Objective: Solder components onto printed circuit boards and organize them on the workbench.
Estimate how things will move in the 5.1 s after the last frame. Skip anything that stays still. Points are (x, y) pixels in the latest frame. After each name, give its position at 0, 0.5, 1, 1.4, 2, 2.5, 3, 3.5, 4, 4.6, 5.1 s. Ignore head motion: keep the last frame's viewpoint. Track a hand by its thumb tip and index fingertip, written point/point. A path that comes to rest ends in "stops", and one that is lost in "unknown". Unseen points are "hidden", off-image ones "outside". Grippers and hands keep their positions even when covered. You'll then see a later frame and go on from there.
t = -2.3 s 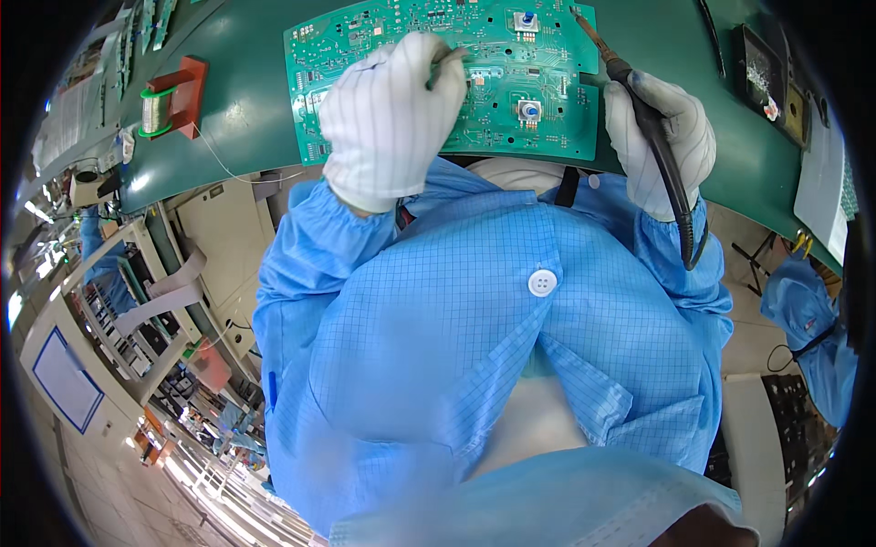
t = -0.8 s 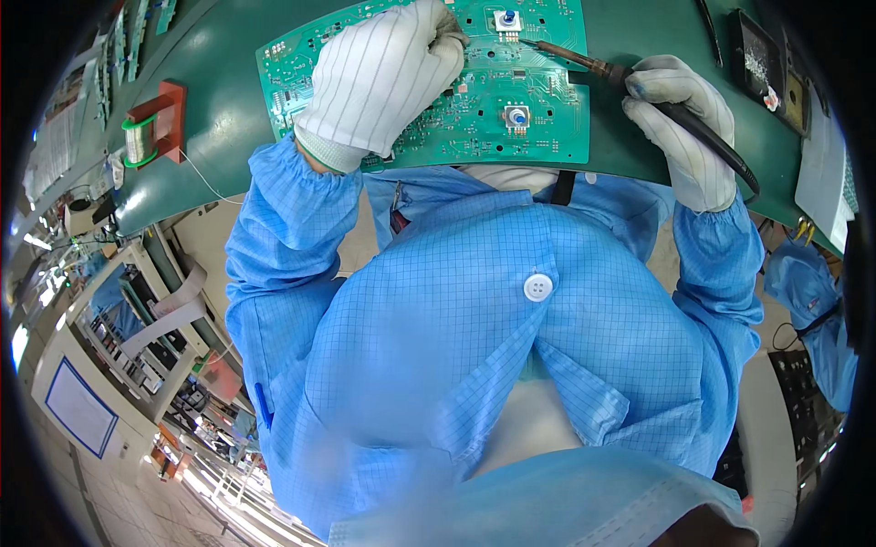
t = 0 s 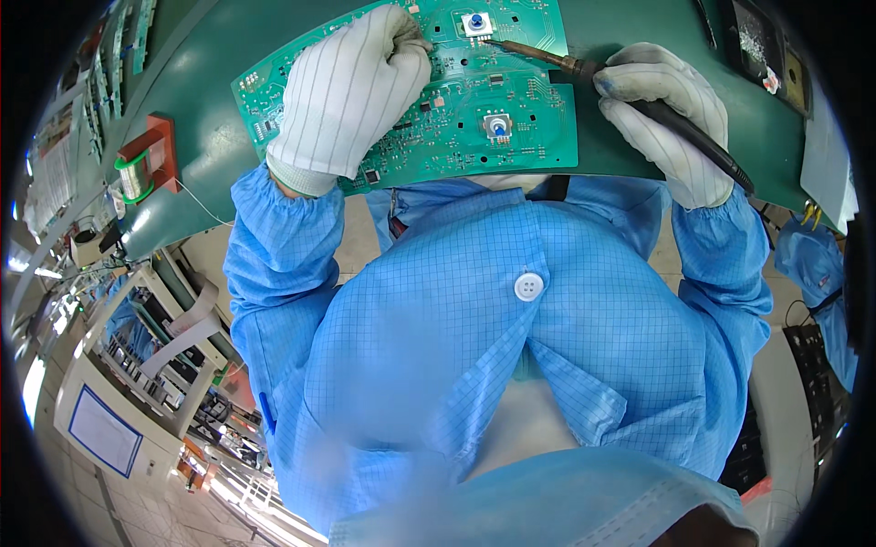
soldering iron: (623, 90) (621, 91) (622, 92) (615, 99) (606, 100) (604, 101) (608, 108) stops
left hand: (412, 46)/(404, 38) (416, 52)/(416, 42) (426, 52)/(427, 39) (433, 51)/(423, 47) unknown
right hand: (610, 110)/(608, 84) (611, 113)/(606, 90) (609, 115)/(604, 88) (594, 119)/(591, 94) (588, 121)/(586, 97) (590, 125)/(584, 102) (599, 132)/(589, 106) (598, 132)/(584, 106) (588, 132)/(575, 104) (593, 127)/(580, 102) (594, 123)/(582, 102)

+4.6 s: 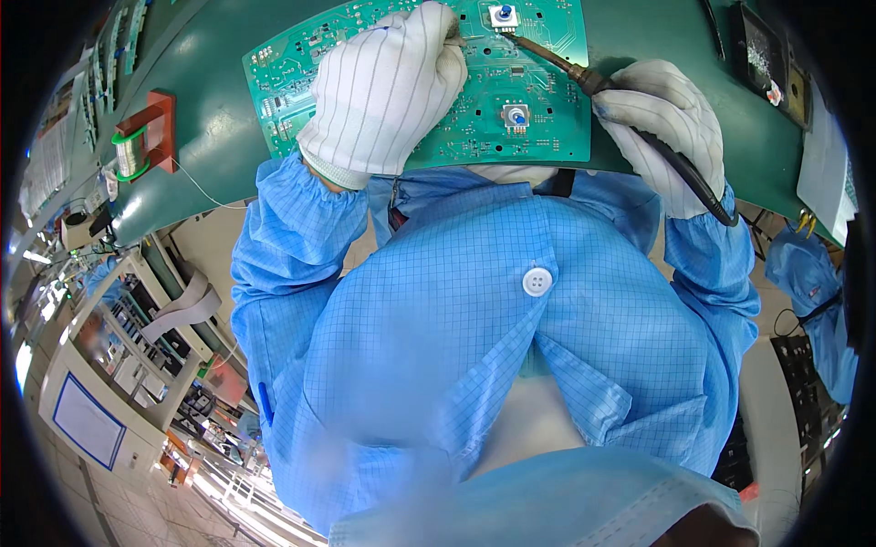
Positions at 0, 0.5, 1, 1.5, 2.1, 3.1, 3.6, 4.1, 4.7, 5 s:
green printed circuit board: (449, 85) (449, 85) (449, 85) (449, 85) (449, 85) (405, 12) stops
soldering iron: (620, 107) (619, 106) (790, 130) (677, 82) (653, 82) (792, 157) (626, 134) (618, 130) stops
thin solder wire: (219, 204) (219, 206) (211, 214) (236, 232) (236, 234) (230, 230) (190, 201) (518, 20) (522, 23) (524, 26)
left hand: (444, 50)/(439, 39) (441, 51)/(439, 45) (405, 94)/(399, 79) (431, 178)/(424, 165) (430, 180)/(424, 170) (415, 116)/(419, 110) (432, 10)/outside outside (515, 0)/outside (516, 4)/outside
right hand: (605, 124)/(596, 98) (606, 120)/(598, 98) (767, 122)/(778, 115) (669, 106)/(664, 72) (644, 101)/(636, 77) (782, 137)/(788, 128) (593, 124)/(611, 112) (583, 116)/(600, 100) stops

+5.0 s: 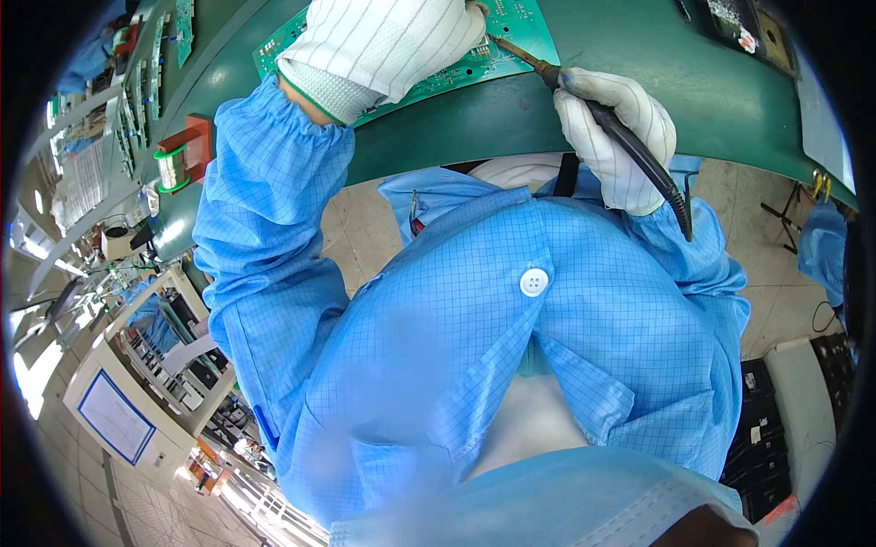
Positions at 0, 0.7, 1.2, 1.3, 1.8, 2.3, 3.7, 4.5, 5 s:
soldering iron: (593, 104) (592, 104) (592, 105) (591, 105) (593, 107) (600, 108) (491, 142) (489, 144) (486, 149)
thin solder wire: (486, 26) (488, 28) (229, 195) (228, 197) (230, 195) (227, 214) (237, 235) (238, 235) (234, 229)
left hand: (473, 9)/(447, 2) (480, 14)/(453, 4) (443, 21)/(405, 24) (442, 18)/(425, 8) (466, 35)/(410, 31) (401, 37)/(401, 23) (410, 55)/(401, 50) (422, 60)/(412, 55) (433, 15)/(411, 23)

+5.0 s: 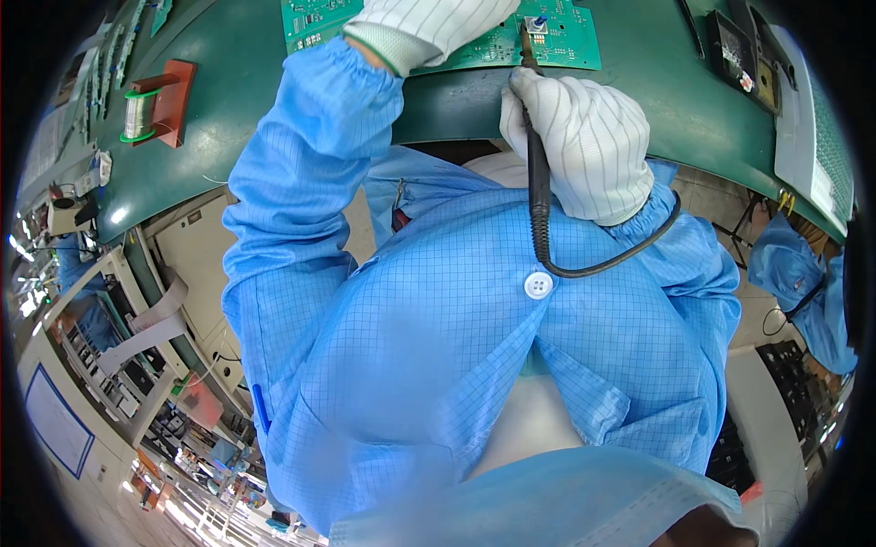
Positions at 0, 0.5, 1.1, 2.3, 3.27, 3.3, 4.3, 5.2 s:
soldering iron: (534, 126) (534, 125) (631, 115) (651, 93) (631, 95) (631, 95) (629, 104) (615, 110)
thin solder wire: (211, 179) (209, 175) (206, 179) (250, 178) (237, 155) (238, 154) (240, 155) (251, 168)
left hand: outside (543, 19)/(473, 6) (539, 25)/(451, 19) (470, 44)/(466, 36) (480, 42)/(476, 30) (480, 42)/(476, 30) (471, 43)/(466, 32) (477, 54)/(464, 45)
right hand: (522, 93)/(524, 79) (522, 99)/(532, 88) (608, 103)/(617, 93) (642, 101)/(638, 83) (620, 112)/(616, 91) (620, 113)/(616, 92) (615, 116)/(609, 95) (599, 127)/(595, 102)

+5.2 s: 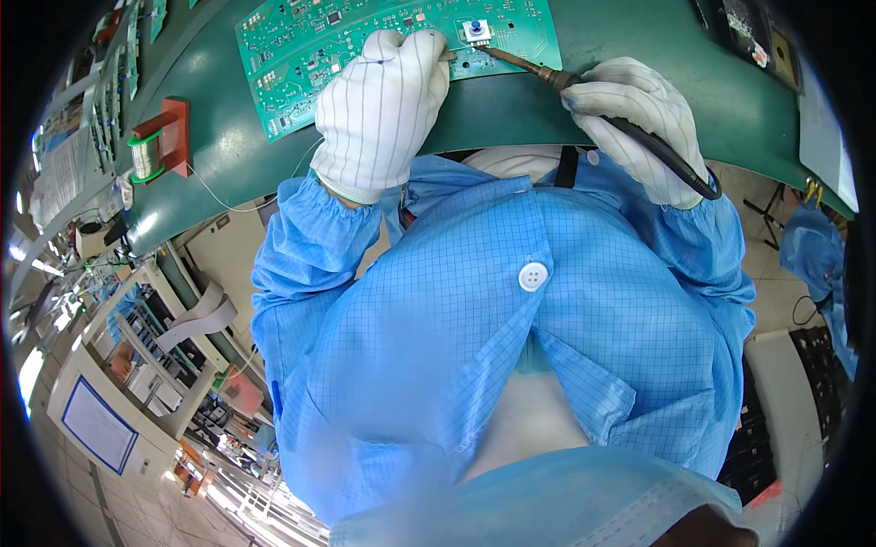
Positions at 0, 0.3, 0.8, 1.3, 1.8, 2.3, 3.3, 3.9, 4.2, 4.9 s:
green printed circuit board: (389, 21) (389, 21) (389, 21) (389, 21) (389, 21) (389, 21) (389, 21) (389, 21) (389, 21) (388, 42)
soldering iron: (597, 104) (594, 104) (590, 106) (590, 108) (591, 111) (606, 117) (654, 93) (744, 61) (737, 52) (737, 54)
thin solder wire: (244, 209) (246, 211) (249, 210) (250, 207) (251, 211) (252, 208) (254, 205) (204, 215) (211, 212) (211, 212)
left hand: (444, 58)/(428, 52) (445, 57)/(432, 52) (444, 56)/(431, 51) (439, 55)/(432, 50) (442, 57)/(436, 50) (448, 56)/(442, 51) (435, 57)/(429, 52) (251, 52)/(242, 48) (216, 48)/(208, 35) (239, 19)/(239, 30)

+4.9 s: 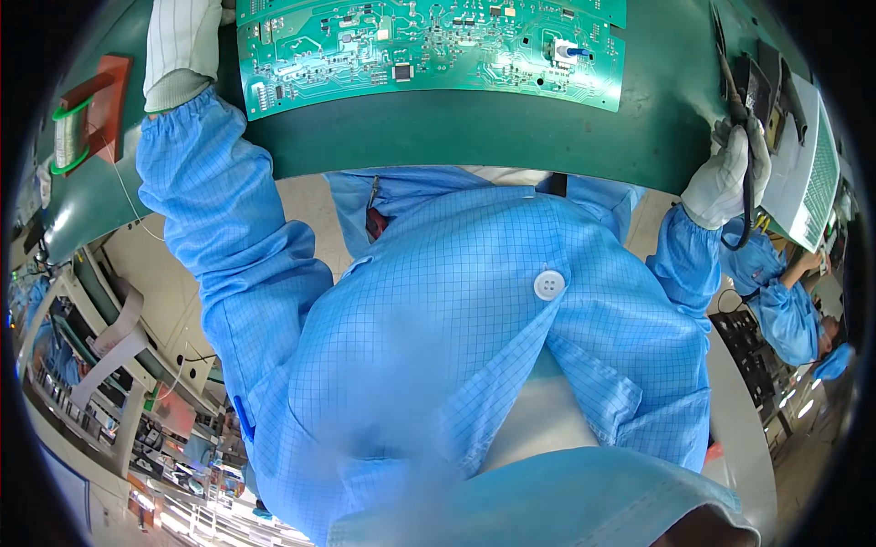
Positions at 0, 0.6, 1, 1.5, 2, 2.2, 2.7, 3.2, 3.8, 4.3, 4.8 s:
green printed circuit board: (441, 22) (535, 29) (539, 22) (538, 37) (545, 33) (551, 31) (551, 32) (543, 31) (589, 70) (589, 51) (552, 63)
soldering iron: (743, 126) (747, 132) (749, 130) (748, 118) (743, 113) (748, 117) (744, 118) (810, 210) (805, 131) stops
left hand: outside outside outside outside outside outside outside outside outside (339, 95)/(325, 103) (405, 33)/(374, 17)
right hand: (740, 134)/(749, 124) (738, 131)/(745, 119) (741, 128)/(745, 115) (737, 121)/(743, 113) (737, 119)/(743, 108) (741, 121)/(747, 111) (736, 121)/(743, 112) (810, 210)/(807, 194) (782, 147)/(778, 128) (713, 133)/(709, 105) (688, 107)/(689, 82)

